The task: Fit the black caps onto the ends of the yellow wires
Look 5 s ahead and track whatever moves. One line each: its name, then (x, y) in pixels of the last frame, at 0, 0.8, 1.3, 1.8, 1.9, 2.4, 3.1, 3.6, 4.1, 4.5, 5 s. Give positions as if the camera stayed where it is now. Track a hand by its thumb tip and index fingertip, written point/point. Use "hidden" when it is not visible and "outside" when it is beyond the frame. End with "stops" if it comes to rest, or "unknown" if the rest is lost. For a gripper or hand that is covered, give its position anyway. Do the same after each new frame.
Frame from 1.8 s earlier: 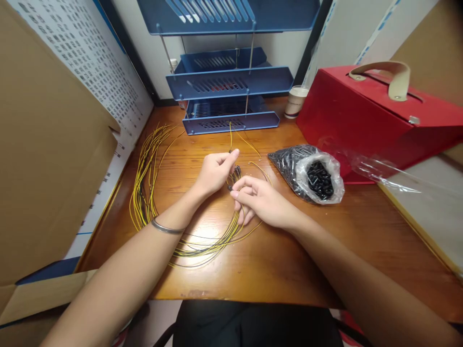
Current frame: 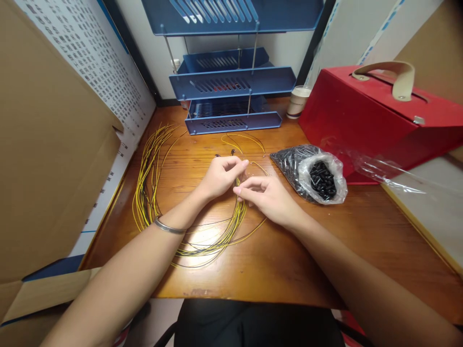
yellow wire: (239, 181) (242, 185) (238, 185) (245, 185) (245, 185) (241, 184) (240, 187) (240, 187) (243, 189) stops
small black cap: (236, 188) (238, 196) (236, 202) (239, 198) (239, 197) (238, 205) (239, 209) (238, 210) (239, 201) (241, 203) (239, 214)
left hand: (254, 161)/(244, 178) (256, 168)/(244, 184) (247, 153)/(241, 170) (257, 171)/(247, 184) (255, 170)/(246, 183) (250, 159)/(244, 174) (254, 158)/(242, 178) (251, 153)/(246, 175) (261, 175)/(249, 191) (259, 173)/(234, 184) (255, 162)/(233, 178)
right hand: (232, 190)/(235, 199) (235, 197)/(238, 209) (231, 210)/(238, 220) (235, 202)/(241, 215) (236, 201)/(242, 215) (236, 212)/(242, 224) (239, 218)/(245, 229) (233, 226)/(245, 231) (234, 208)/(244, 221) (235, 214)/(246, 225) (233, 229)/(248, 238)

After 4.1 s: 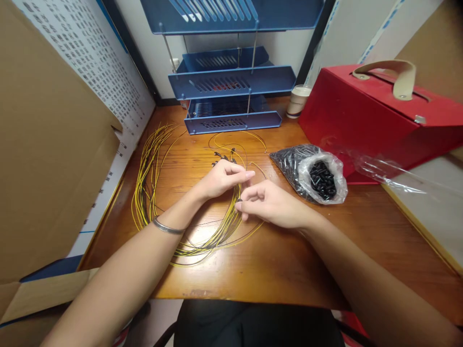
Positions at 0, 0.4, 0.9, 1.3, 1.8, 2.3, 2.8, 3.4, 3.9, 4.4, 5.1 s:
yellow wire: (242, 189) (244, 189) (243, 189) (242, 185) (263, 175) (259, 171) (254, 173) (252, 171) (249, 169) (248, 170) (268, 155)
small black cap: (239, 200) (240, 202) (239, 214) (241, 195) (258, 166) (259, 167) (252, 172) (252, 172) (253, 173) (251, 173) (271, 158)
left hand: (261, 175)/(249, 191) (259, 173)/(233, 184) (254, 162)/(232, 178) (251, 154)/(239, 177) (243, 150)/(239, 153) (255, 165)/(254, 171) (251, 157)/(246, 169) (246, 152)/(241, 163) (234, 142)/(232, 153) (227, 138)/(227, 150) (246, 152)/(238, 174)
right hand: (234, 208)/(244, 221) (234, 214)/(245, 225) (232, 229)/(248, 238) (231, 202)/(245, 213) (255, 161)/(254, 175) (257, 164)/(249, 173) (251, 170)/(247, 181) (249, 169)/(246, 181) (250, 169)/(247, 182) (247, 170)/(245, 184) (268, 152)/(263, 164)

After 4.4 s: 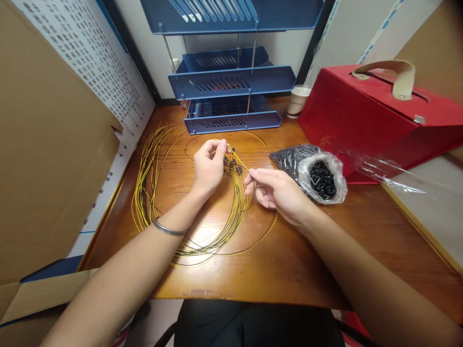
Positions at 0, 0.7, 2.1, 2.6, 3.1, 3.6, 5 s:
yellow wire: (247, 170) (268, 155) (258, 162) (249, 165) (247, 161) (240, 157) (234, 157)
small black cap: (251, 173) (271, 158) (262, 168) (254, 177) stops
left hand: (227, 138)/(227, 150) (246, 152)/(238, 174) (257, 163)/(251, 187) (252, 153)/(249, 175) (255, 158)/(250, 177) (245, 149)/(241, 170) (255, 161)/(247, 175)
right hand: (247, 170)/(245, 184) (268, 152)/(263, 164) (259, 160)/(254, 172) (250, 168)/(249, 184) (252, 166)/(252, 180) (251, 166)/(251, 180) (248, 170)/(252, 183)

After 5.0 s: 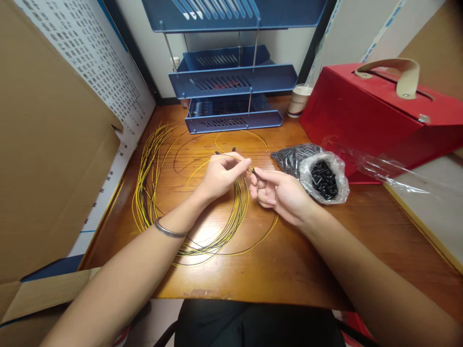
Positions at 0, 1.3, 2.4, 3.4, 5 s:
yellow wire: (235, 156) (236, 157) (236, 158) (234, 160) (223, 153)
left hand: (256, 160)/(249, 175) (260, 166)/(255, 169) (259, 168)/(257, 165) (256, 165)/(251, 168) (248, 150)/(245, 158)
right hand: (250, 170)/(253, 183) (255, 164)/(258, 177) (258, 166)/(261, 176) (259, 166)/(261, 177) unknown

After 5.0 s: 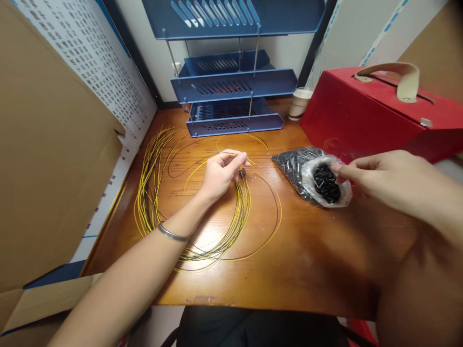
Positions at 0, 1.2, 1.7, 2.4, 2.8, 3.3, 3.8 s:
yellow wire: (224, 157) (237, 160) (248, 157) (252, 182) (270, 183) (280, 148) (270, 181)
left hand: (249, 154)/(246, 161) (261, 169)/(257, 171) (252, 155)/(252, 151) (275, 184)/(265, 210) (275, 200)/(270, 217) (262, 170)/(268, 162) (224, 136)/(224, 161)

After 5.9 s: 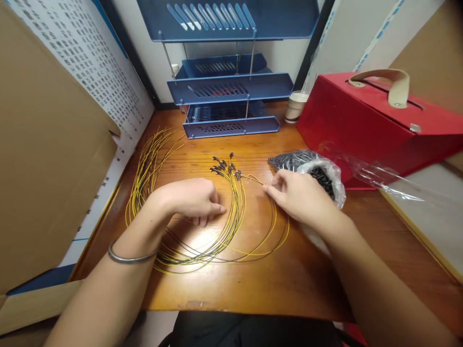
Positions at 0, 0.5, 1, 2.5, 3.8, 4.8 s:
small black cap: hidden hidden hidden (239, 176) (243, 164) (249, 157)
left hand: (228, 213)/(208, 225) (240, 171)/(232, 185) (234, 163)/(227, 180) (219, 146)/(214, 163) (247, 167)/(245, 172) (253, 171)/(254, 174)
right hand: (267, 187)/(275, 190) (264, 179)/(265, 183) (264, 182)/(263, 185) (245, 171)/(243, 173) (245, 159)/(245, 163) (248, 165)/(249, 161)

